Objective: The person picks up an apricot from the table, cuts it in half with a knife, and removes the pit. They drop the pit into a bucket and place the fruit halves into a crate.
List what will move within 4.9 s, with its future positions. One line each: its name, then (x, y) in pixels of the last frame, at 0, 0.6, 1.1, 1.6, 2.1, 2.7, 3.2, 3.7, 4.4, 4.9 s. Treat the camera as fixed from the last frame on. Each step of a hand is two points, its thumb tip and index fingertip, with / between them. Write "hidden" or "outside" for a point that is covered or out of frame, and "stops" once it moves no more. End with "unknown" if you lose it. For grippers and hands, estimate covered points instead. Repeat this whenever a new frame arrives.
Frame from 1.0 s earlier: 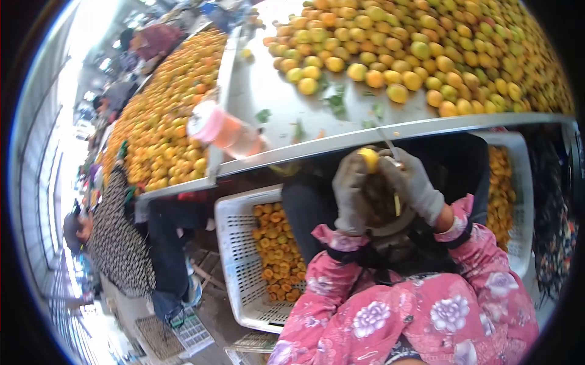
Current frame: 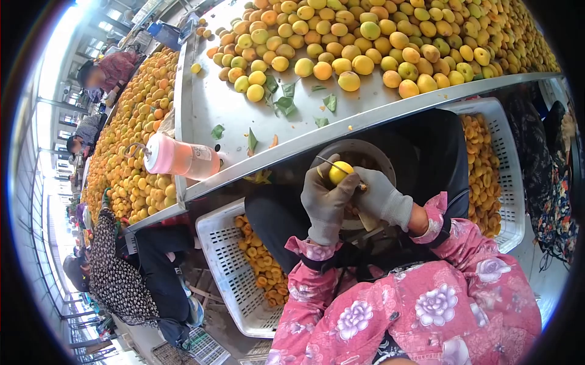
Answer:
small paring knife: (346, 172) (348, 170) (356, 193) (362, 179) (389, 58) (365, 69) (361, 137) (351, 156) (357, 154) (360, 163)
yellow-green apricot: (341, 172) (331, 170) (218, 327) hidden hidden hidden hidden hidden hidden hidden
yellow apricot: (363, 65) (363, 65) (363, 65) (363, 65) (363, 65) (355, 82) (317, 138) (325, 143) (342, 147) (348, 154)
left hand: (353, 174)/(334, 162) (342, 174)/(326, 159) (219, 330)/(219, 326) (212, 326)/(207, 318) (315, 91)/(328, 80) (319, 141)/(331, 130) (327, 148)/(309, 122) (334, 151)/(318, 126) (360, 156)/(329, 133) (365, 160)/(348, 135)
right hand: (343, 193)/(344, 184) (352, 193)/(345, 187) (351, 205)/(352, 203) (370, 186)/(365, 177) (393, 65)/(396, 66) (362, 100)/(360, 82) (350, 159)/(340, 136) (351, 177)/(340, 154) (351, 168)/(345, 150) (350, 173)/(349, 150)

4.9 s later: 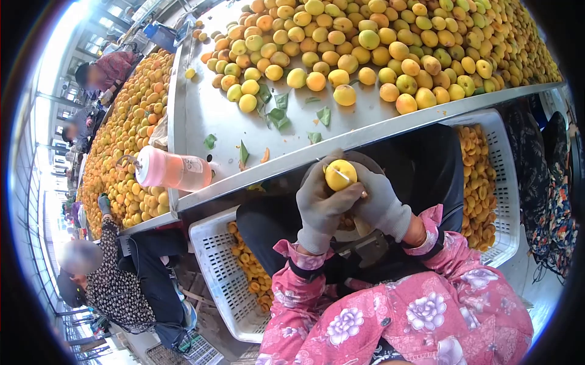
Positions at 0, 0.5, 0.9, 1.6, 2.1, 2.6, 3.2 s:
left hand: (356, 184)/(340, 155) (355, 181)/(344, 159) (353, 179)/(339, 158) (348, 174)/(346, 159) (343, 175)/(345, 168) (345, 176)/(342, 160) (357, 188)/(344, 164)
right hand: (341, 193)/(341, 169) (347, 190)/(347, 175) (344, 190)/(342, 174) (345, 186)/(341, 177) (345, 188)/(343, 184) (342, 194)/(339, 176) (346, 198)/(341, 183)

